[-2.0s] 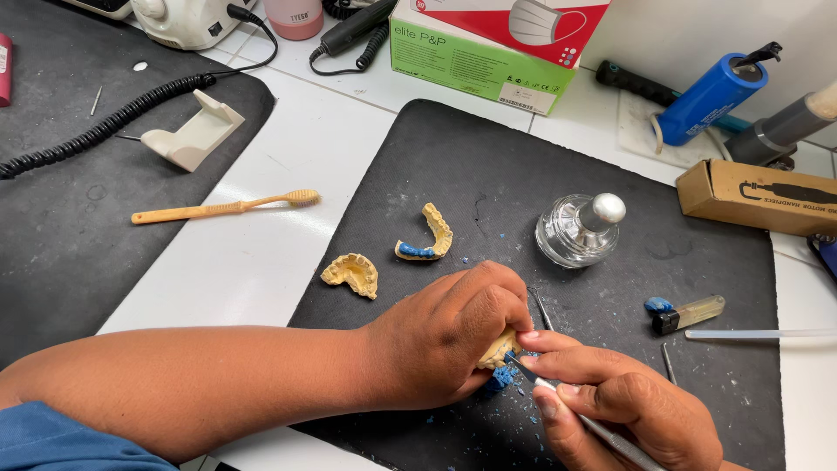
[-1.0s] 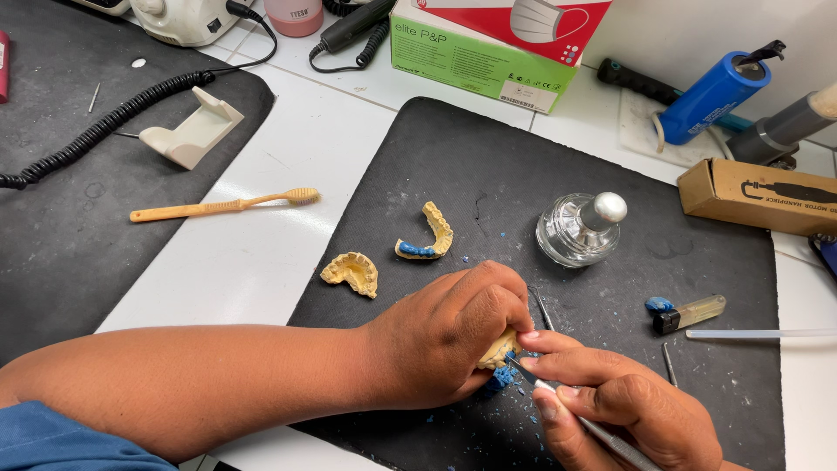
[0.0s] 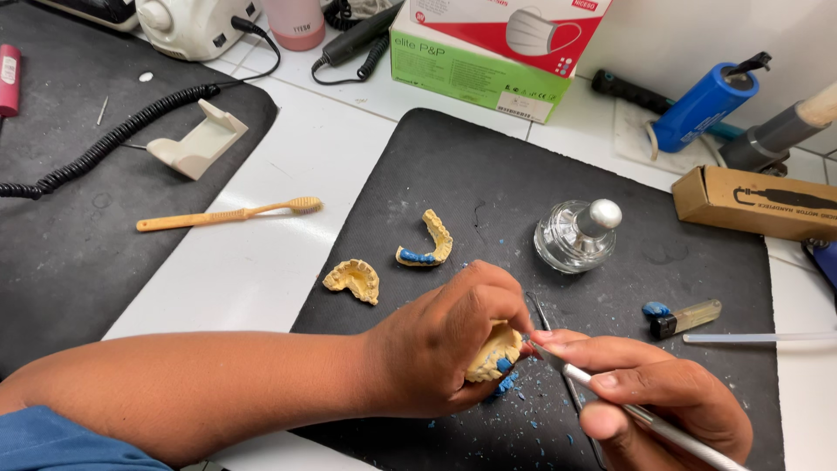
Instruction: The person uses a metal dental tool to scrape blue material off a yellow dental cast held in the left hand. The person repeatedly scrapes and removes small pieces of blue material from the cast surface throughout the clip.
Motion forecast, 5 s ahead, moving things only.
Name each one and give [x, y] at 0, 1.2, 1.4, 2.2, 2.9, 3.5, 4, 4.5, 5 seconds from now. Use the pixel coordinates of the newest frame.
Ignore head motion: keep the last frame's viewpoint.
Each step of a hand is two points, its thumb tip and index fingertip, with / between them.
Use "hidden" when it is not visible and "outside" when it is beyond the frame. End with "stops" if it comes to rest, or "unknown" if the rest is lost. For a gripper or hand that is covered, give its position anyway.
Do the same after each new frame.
silver metal carving knife: [633, 411] [595, 429] [593, 427] [589, 427] [585, 430] [583, 433] [583, 429] [577, 429] [574, 429]
left hand: [521, 365]/[517, 321] [525, 397]/[530, 326] [520, 395]/[529, 324] [519, 393]/[527, 323] [515, 392]/[528, 330] [510, 393]/[529, 327] [511, 393]/[527, 330] [507, 394]/[526, 328] [503, 394]/[526, 323]
right hand: [591, 412]/[604, 389] [542, 418]/[573, 396] [538, 416]/[569, 392] [535, 408]/[568, 398] [534, 408]/[564, 397] [531, 413]/[560, 402] [530, 402]/[566, 400] [527, 402]/[559, 400] [525, 404]/[552, 404]

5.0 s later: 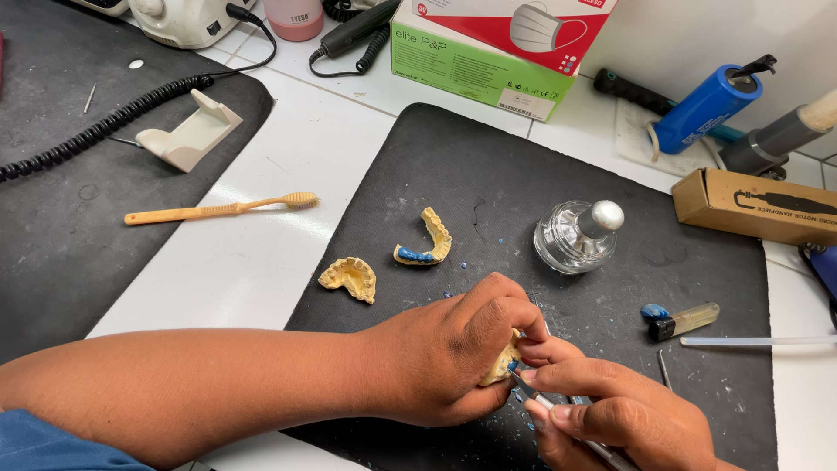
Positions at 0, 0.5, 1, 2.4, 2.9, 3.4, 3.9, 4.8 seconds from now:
yellow dental cast with a single blue wax tooth: [504, 361] [499, 356] [498, 364] [500, 368] [499, 351] [499, 363] [497, 367] [494, 376]
silver metal carving knife: [581, 434] [593, 427] [591, 432] [587, 441] [646, 416] [626, 435] [616, 432] [610, 433]
left hand: [508, 397]/[533, 326] [504, 389]/[534, 319] [495, 399]/[544, 326] [495, 396]/[543, 331] [518, 397]/[522, 321] [522, 398]/[518, 350] stops
right hand: [531, 408]/[559, 408] [535, 406]/[563, 399] [528, 407]/[561, 403] [529, 406]/[568, 415] [573, 386]/[601, 384] [550, 402]/[577, 402] [547, 405]/[574, 400] [540, 405]/[570, 404]

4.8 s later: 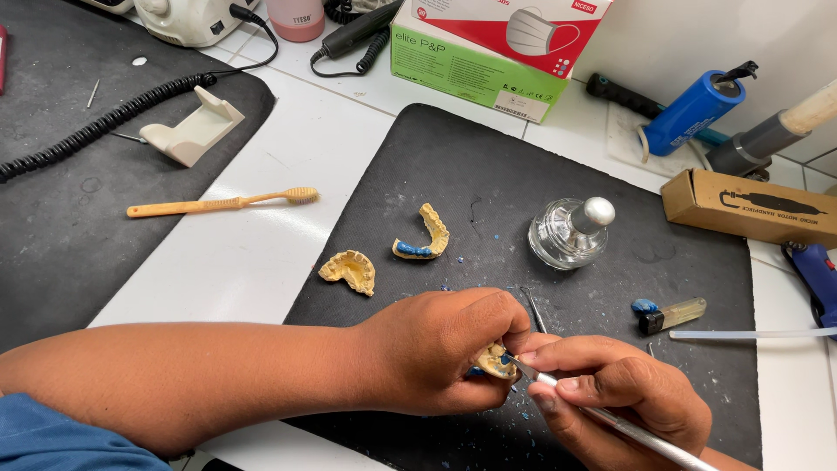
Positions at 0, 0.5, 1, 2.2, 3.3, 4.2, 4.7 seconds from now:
yellow dental cast with a single blue wax tooth: [494, 362] [494, 364] [493, 363] [493, 365] [507, 335] [511, 325] [495, 345]
silver metal carving knife: [605, 416] [601, 418] [603, 419] [602, 418] [654, 336] [641, 401] [641, 407]
left hand: [508, 386]/[514, 340] [509, 386]/[515, 343] [508, 386]/[512, 341] [511, 388]/[514, 344] [500, 361]/[567, 289] [525, 369]/[529, 327] [510, 398]/[517, 308]
right hand: [539, 391]/[568, 388] [538, 396]/[563, 395] [539, 399]/[564, 398] [536, 392]/[561, 392] [613, 310]/[609, 309] [573, 371]/[603, 359] [575, 404]/[603, 391]

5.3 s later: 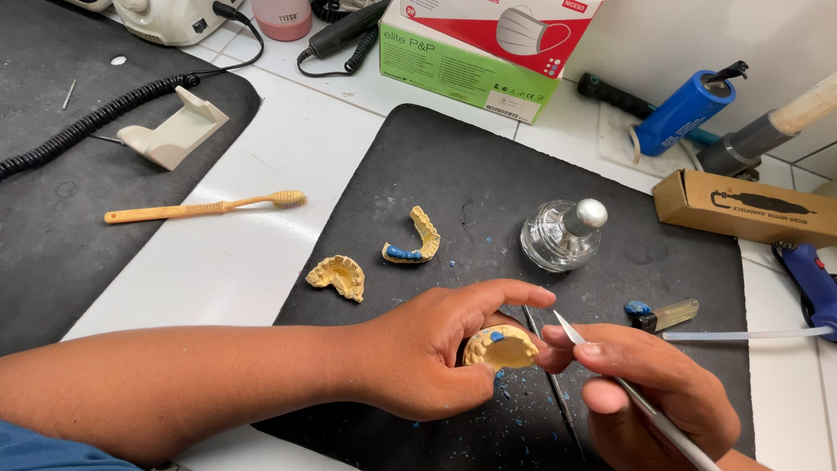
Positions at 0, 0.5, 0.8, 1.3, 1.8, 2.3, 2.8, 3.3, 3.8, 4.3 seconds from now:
yellow dental cast with a single blue wax tooth: [500, 348] [488, 327] [489, 336] [490, 343] [485, 345] stops
silver metal carving knife: [636, 398] [626, 397] [610, 406] [614, 407] [609, 408] [607, 409] [606, 410] [602, 413] [602, 411] [595, 415]
left hand: [482, 375]/[545, 301] [497, 347]/[531, 300] [494, 344]/[515, 317] [484, 355]/[494, 329] [484, 357]/[493, 332] [484, 357]/[493, 334] [484, 357]/[490, 333] stops
right hand: [595, 383]/[589, 347] [596, 373]/[604, 349] [549, 379]/[562, 362] [547, 384]/[556, 369] [546, 384]/[554, 369] [546, 384]/[552, 371] [544, 386]/[551, 375] [543, 391]/[548, 380] [542, 387]/[551, 377] [543, 395]/[545, 385]

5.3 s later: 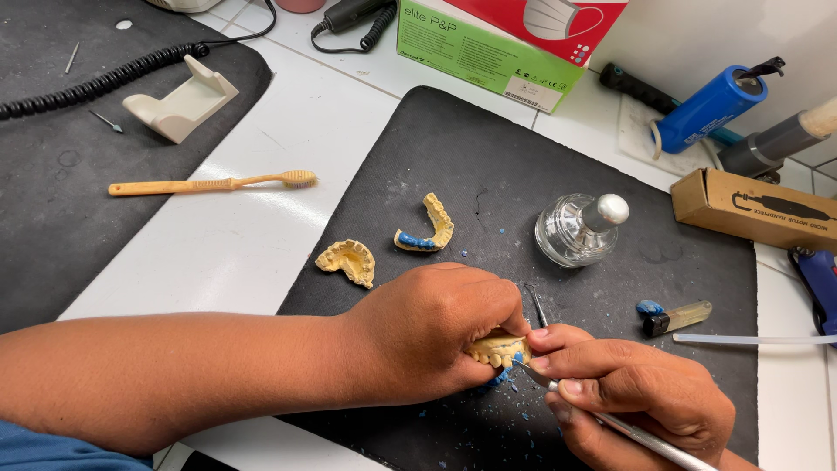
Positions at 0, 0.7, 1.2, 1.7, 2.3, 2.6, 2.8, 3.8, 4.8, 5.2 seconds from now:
yellow dental cast with a single blue wax tooth: [498, 349] [498, 349] [496, 348] [496, 348] [498, 346] [504, 335] [505, 333] [497, 339] [508, 301] [535, 313]
silver metal carving knife: [617, 424] [617, 425] [618, 421] [617, 424] [617, 426] [652, 397] [650, 399] [629, 409] [663, 385] [671, 368]
left hand: [497, 361]/[506, 335] [498, 355]/[503, 335] [497, 359]/[503, 334] [497, 360]/[503, 333] [499, 360]/[505, 332] [511, 356]/[510, 328] [517, 356]/[512, 327] [504, 356]/[503, 321] [519, 327]/[533, 296] [525, 336]/[576, 274]
right hand: [561, 403]/[566, 393] [559, 397]/[563, 391] [561, 397]/[570, 391] [562, 398]/[565, 392] [559, 399]/[565, 398] [578, 376]/[591, 368] [575, 372]/[590, 365] [556, 390]/[568, 380] [601, 348]/[615, 335] [617, 340]/[626, 318]

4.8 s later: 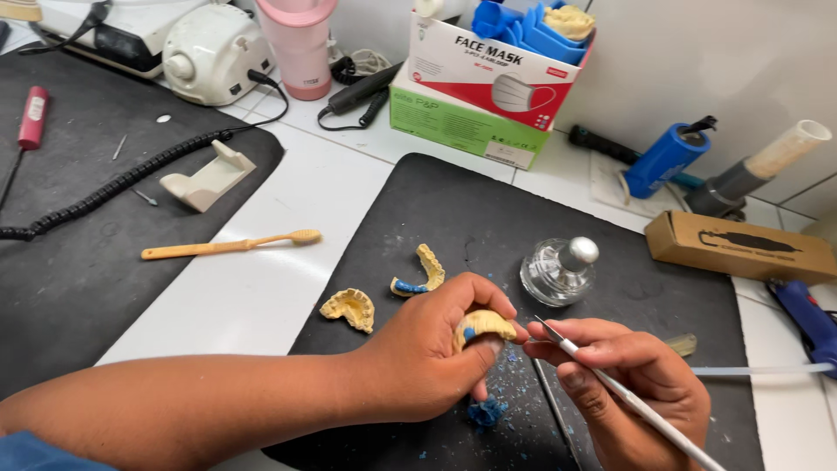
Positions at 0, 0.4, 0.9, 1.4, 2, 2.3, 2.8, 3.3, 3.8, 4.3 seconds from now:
yellow dental cast with a single blue wax tooth: [484, 327] [507, 336] [522, 337] [510, 349] [493, 370] [492, 372] [495, 367] [491, 369] [489, 373] [489, 377]
silver metal carving knife: [625, 395] [631, 379] [621, 423] [618, 435] [597, 445] [593, 445] [596, 437] [595, 433] [590, 440] [588, 442]
left hand: [494, 349]/[506, 321] [498, 356]/[542, 300] [515, 359]/[545, 298] [517, 397]/[531, 318] [518, 415]/[503, 362] [515, 410]/[511, 363] [523, 408]/[515, 363] [513, 406]/[501, 358] [507, 414]/[501, 365] [504, 416]/[501, 370]
right hand: [571, 366]/[580, 352] [584, 357]/[589, 336] [569, 393]/[590, 382] [573, 416]/[596, 415] [548, 422]/[571, 421] [547, 420]/[571, 421] [551, 415]/[572, 407] [547, 411]/[571, 410] [542, 416]/[562, 416] [541, 415]/[564, 416]

